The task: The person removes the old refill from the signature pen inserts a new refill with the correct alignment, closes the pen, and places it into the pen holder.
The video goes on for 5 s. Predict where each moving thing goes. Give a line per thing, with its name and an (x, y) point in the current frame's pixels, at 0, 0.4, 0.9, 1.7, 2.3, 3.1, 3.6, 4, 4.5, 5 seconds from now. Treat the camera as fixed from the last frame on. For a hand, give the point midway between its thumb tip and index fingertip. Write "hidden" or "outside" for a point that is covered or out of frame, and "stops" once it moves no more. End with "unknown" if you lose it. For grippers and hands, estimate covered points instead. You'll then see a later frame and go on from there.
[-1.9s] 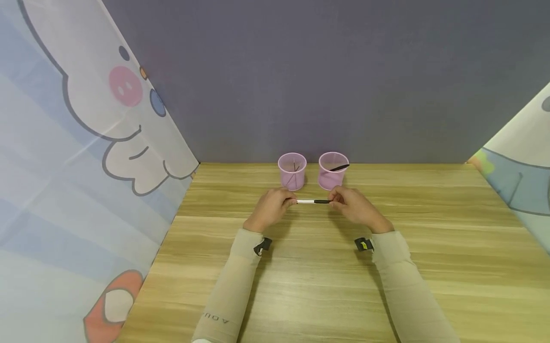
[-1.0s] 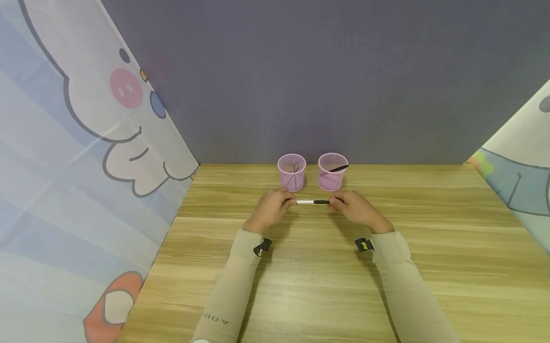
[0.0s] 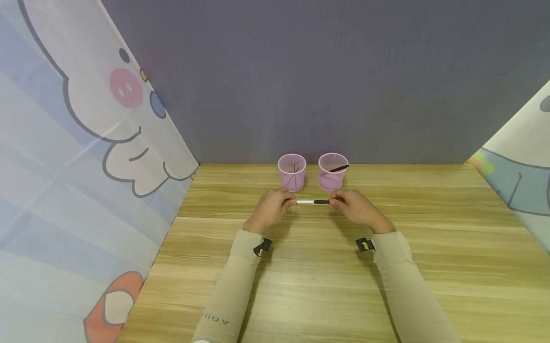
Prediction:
white pen barrel: (303, 202) (303, 202) (303, 202) (302, 202) (302, 201) (298, 200) (297, 198) (295, 197) stops
black pen grip section: (322, 202) (322, 202) (323, 202) (322, 202) (323, 200) (328, 199) (329, 198) stops
left hand: (296, 204) (296, 205) (296, 205) (296, 204) (295, 204) (291, 201) (289, 201) (288, 200) stops
right hand: (332, 205) (332, 205) (333, 205) (334, 205) (335, 203) (339, 202) (340, 202) stops

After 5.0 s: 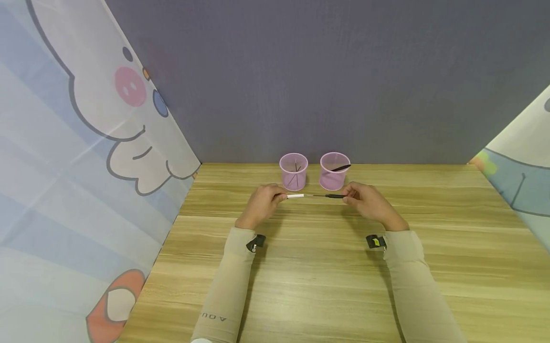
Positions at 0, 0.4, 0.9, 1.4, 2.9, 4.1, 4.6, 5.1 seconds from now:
white pen barrel: (294, 196) (295, 197) (300, 201) (305, 205) (306, 219) stops
black pen grip section: (335, 196) (336, 195) (335, 195) (334, 195) (333, 195) (331, 196) (328, 199) (324, 201)
left hand: (286, 199) (286, 200) (292, 203) (298, 208) (300, 224) (298, 201) (301, 200) (303, 202)
right hand: (345, 200) (347, 199) (346, 199) (345, 199) (344, 200) (342, 201) (339, 201) (334, 204)

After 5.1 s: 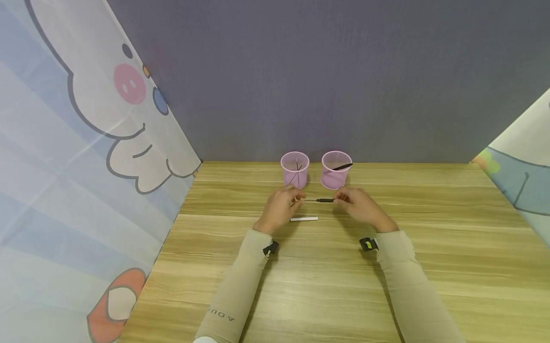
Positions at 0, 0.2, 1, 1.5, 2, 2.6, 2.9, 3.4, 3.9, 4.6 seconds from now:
left hand: (305, 201) (305, 203) (303, 202) (301, 201) (298, 201) (295, 199) (294, 199) (293, 199) (291, 200) (287, 206)

